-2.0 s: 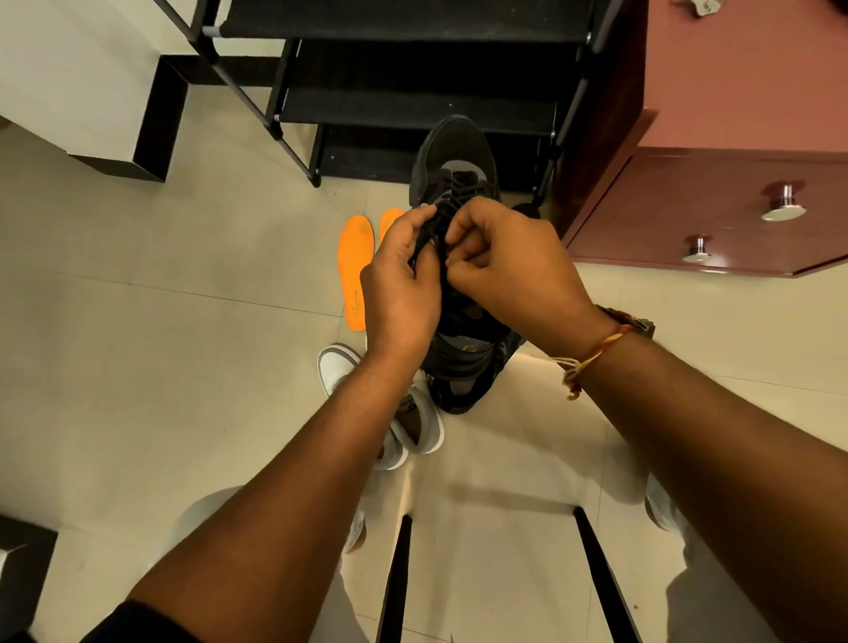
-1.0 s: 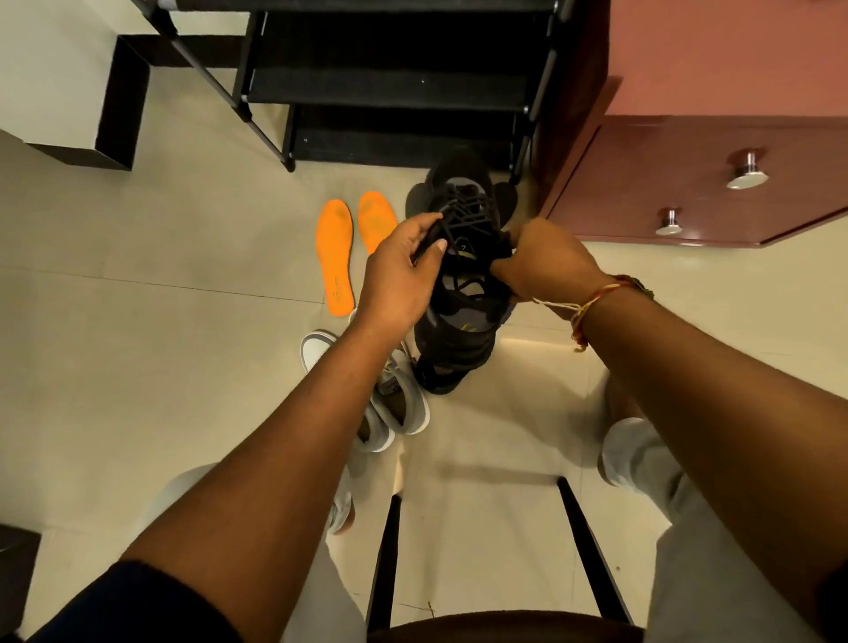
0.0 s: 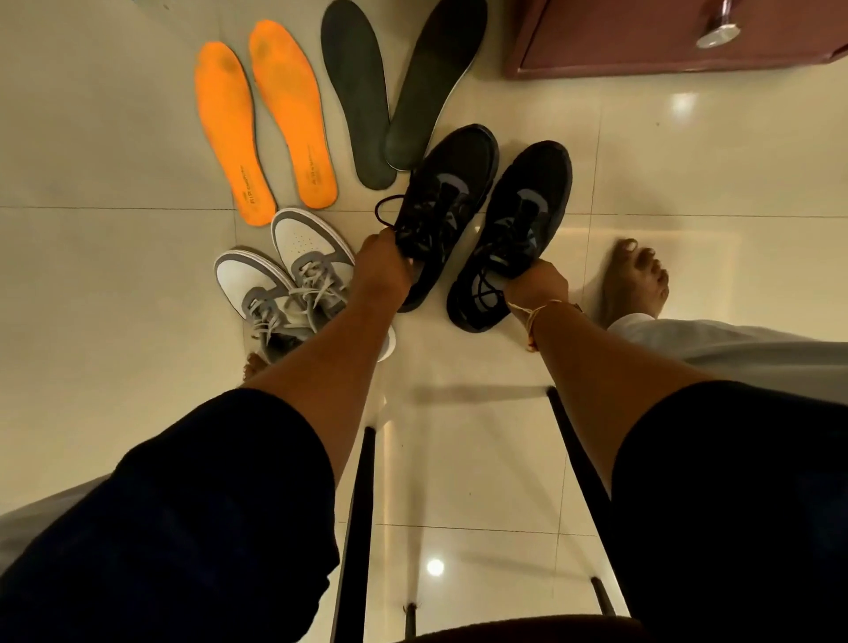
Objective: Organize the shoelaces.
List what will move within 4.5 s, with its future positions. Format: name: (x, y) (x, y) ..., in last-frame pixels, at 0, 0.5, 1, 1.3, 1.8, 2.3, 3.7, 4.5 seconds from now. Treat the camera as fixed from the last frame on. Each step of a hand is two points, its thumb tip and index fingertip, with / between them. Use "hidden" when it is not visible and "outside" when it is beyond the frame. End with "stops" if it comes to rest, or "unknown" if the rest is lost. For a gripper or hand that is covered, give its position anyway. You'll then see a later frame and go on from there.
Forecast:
black sneaker: (514, 235) (503, 257) stops
black sneaker: (441, 212) (428, 232) hidden hidden hidden hidden hidden hidden
left hand: (409, 256)/(393, 243) (389, 238)/(385, 245) (152, 51)/(186, 35) outside outside (222, 26)/outside outside outside
right hand: (502, 284)/(516, 276) (466, 219)/(486, 251) outside/(422, 26) outside outside outside outside outside

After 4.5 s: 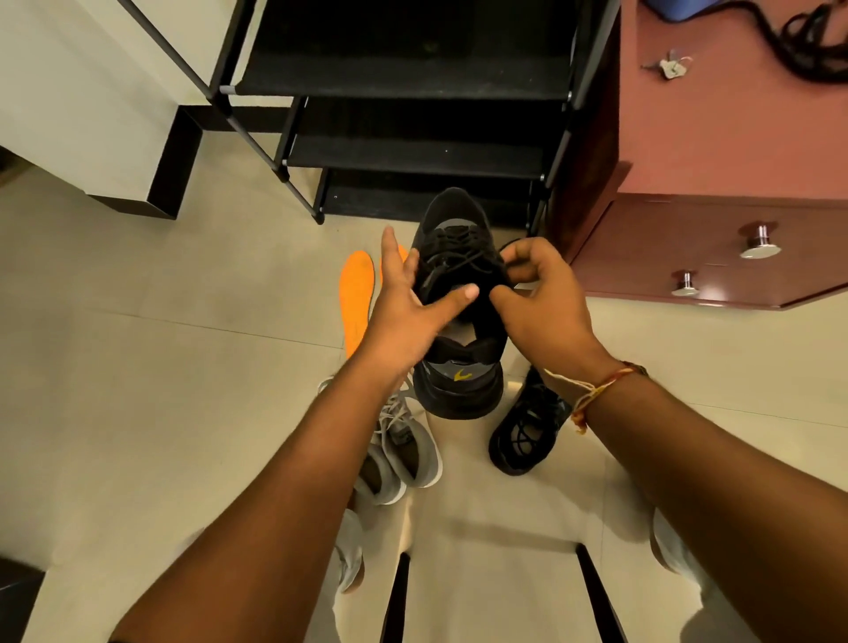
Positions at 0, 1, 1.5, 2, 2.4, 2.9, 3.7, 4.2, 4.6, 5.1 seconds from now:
black sneaker: (458, 298) (454, 274) (467, 304) (485, 311) (485, 311) (476, 319) (447, 296) (458, 294) (475, 289) (467, 286)
left hand: (467, 289)/(386, 232) (409, 293)/(382, 229) (434, 307)/(408, 233) (450, 313)/(440, 239) (453, 311)/(434, 235) (449, 315)/(445, 255) (416, 290)/(420, 270) (429, 292)/(429, 272) (453, 295)/(448, 270) (434, 283)/(434, 261)
right hand: (491, 289)/(495, 258) (541, 218)/(530, 223) (492, 260)/(482, 260) (482, 275)/(481, 279) (482, 281)/(474, 282) (508, 237)/(498, 234) (471, 306)/(450, 313) (456, 349)/(440, 343) (484, 362)/(481, 352) (474, 294)/(493, 245)

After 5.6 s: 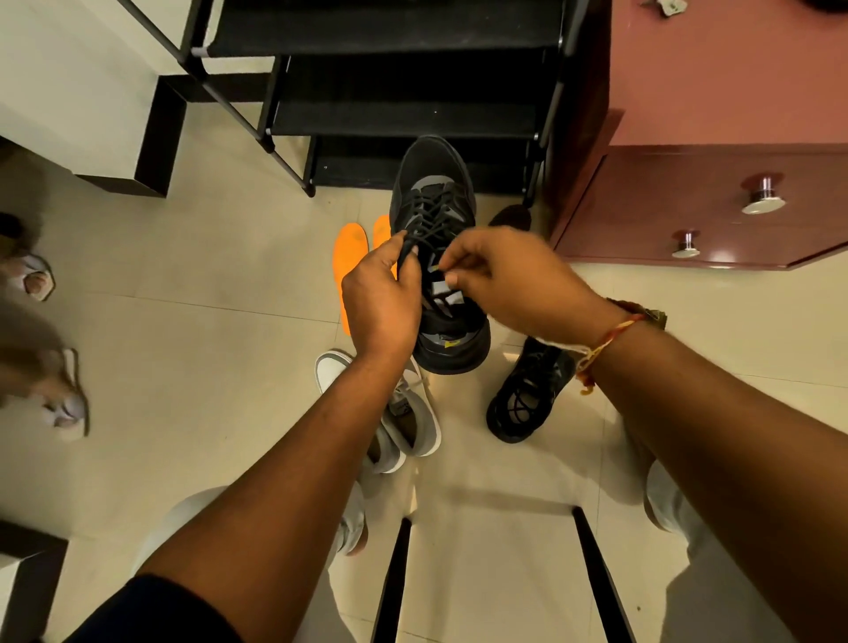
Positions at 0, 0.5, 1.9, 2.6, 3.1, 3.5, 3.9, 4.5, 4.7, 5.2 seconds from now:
black sneaker: (439, 255) (451, 251) (484, 314) (489, 349) (483, 348) (485, 366) stops
white and grey sneaker: (412, 406) (412, 406) (412, 406) (394, 388) (394, 389) (382, 389) (401, 339) (404, 237) (421, 251) (402, 250)
left hand: (406, 248)/(407, 228) (419, 246)/(419, 224) (469, 323)/(463, 302) (385, 409)/(380, 411) (375, 401)/(376, 406) (373, 386)/(375, 397) (395, 331)/(402, 329) (392, 245)/(376, 198) (402, 256)/(380, 208) (384, 270)/(358, 209)
right hand: (452, 275)/(438, 264) (455, 289)/(486, 241) (506, 329)/(521, 328) (488, 370)/(504, 367) (470, 371)/(487, 357) (425, 378)/(453, 375) (467, 319)/(473, 305) (451, 226)/(469, 198) (469, 217)/(463, 219) (580, 126)/(554, 135)

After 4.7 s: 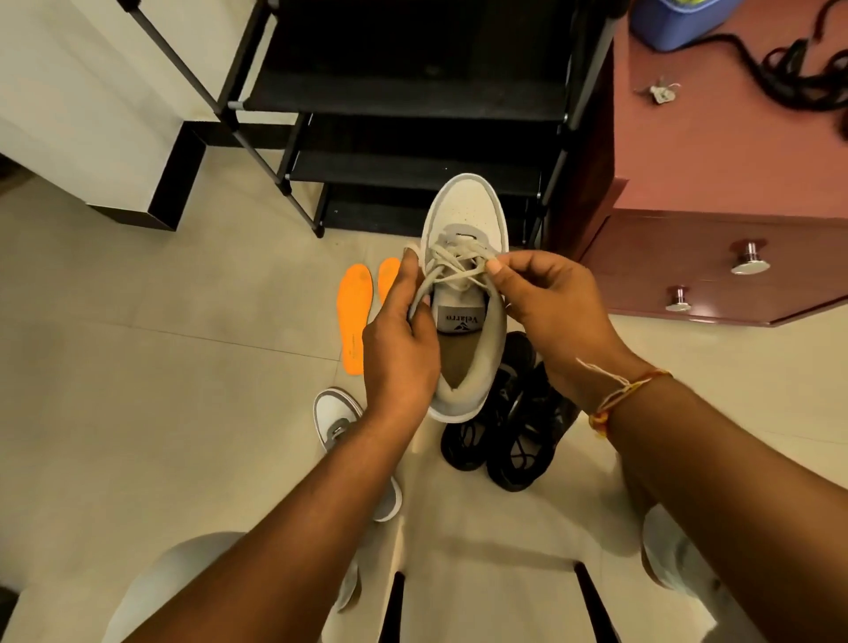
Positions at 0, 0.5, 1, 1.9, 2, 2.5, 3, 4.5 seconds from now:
white and grey sneaker: (462, 294) (448, 293) (467, 292) (470, 299) (470, 299) (462, 298) (469, 310) (481, 335)
left hand: (424, 298)/(405, 252) (404, 310)/(384, 253) (417, 304)/(402, 248) (424, 308)/(426, 268) (424, 307)/(424, 267) (413, 311)/(417, 270) (420, 309)/(426, 277) (467, 339)/(419, 273)
right hand: (492, 265)/(485, 266) (597, 191)/(573, 198) (480, 270)/(503, 248) (466, 288)/(463, 286) (463, 293)/(458, 287) (491, 278)/(506, 253) (464, 317)/(500, 263) (486, 303)/(501, 274)

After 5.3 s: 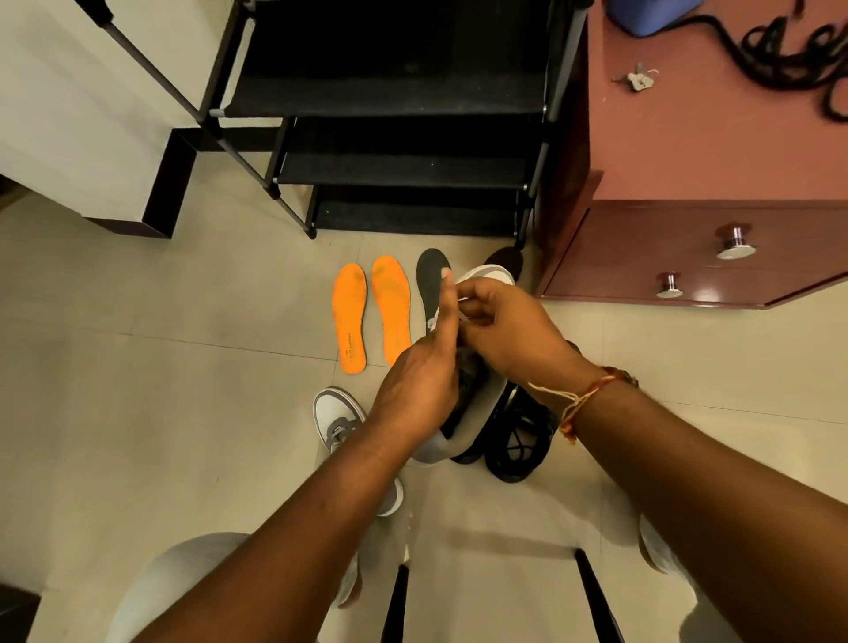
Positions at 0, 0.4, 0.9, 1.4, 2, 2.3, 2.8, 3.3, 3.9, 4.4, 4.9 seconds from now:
white and grey sneaker: (470, 369) (471, 369) (448, 358) (422, 360) (445, 336) (443, 339) (439, 354) (398, 443) (391, 435) (398, 465) (398, 465)
white and grey sneaker: (346, 434) (346, 434) (346, 434) (346, 434) (346, 434) (346, 434) (346, 434) (343, 449) (347, 444) (343, 437) (344, 408)
left hand: (454, 358)/(438, 275) (454, 362)/(448, 276) (431, 344)/(412, 258) (400, 323)/(356, 272) (418, 320)/(388, 277) (407, 309)/(378, 273) (430, 328)/(416, 302) (357, 451)/(347, 459) (347, 463)/(339, 459) (321, 443)/(328, 445) (351, 363)/(362, 334)
right hand: (446, 320)/(441, 293) (461, 317)/(454, 300) (472, 305)/(461, 288) (466, 278)/(439, 278) (444, 375)/(443, 374) (435, 347)/(424, 345) (464, 358)/(477, 350) (428, 442)/(435, 442) (424, 458)/(432, 446) (420, 441)/(425, 438) (398, 367)/(428, 356)

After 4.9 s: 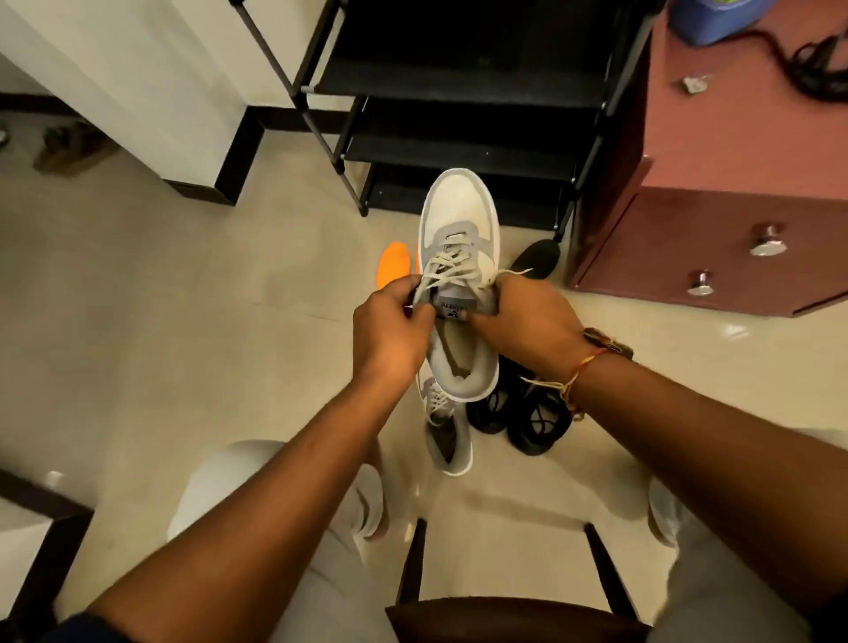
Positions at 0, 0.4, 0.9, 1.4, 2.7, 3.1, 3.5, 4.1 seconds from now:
white and grey sneaker: (458, 284) (466, 231) (456, 242) (459, 253) (467, 270) (488, 282) (497, 287) (479, 296)
left hand: (423, 298)/(434, 276) (438, 264)/(418, 279) (429, 259)/(436, 259) (390, 245)/(402, 245) (428, 277)/(411, 239) (456, 286)/(432, 227) (464, 292)/(441, 232) (438, 301)/(407, 255)
right hand: (462, 305)/(485, 301) (491, 268)/(492, 260) (484, 272)/(481, 253) (492, 277)/(487, 262) (508, 232)/(498, 239) (461, 269)/(460, 267) (474, 259)/(471, 272) (531, 219)/(518, 218)

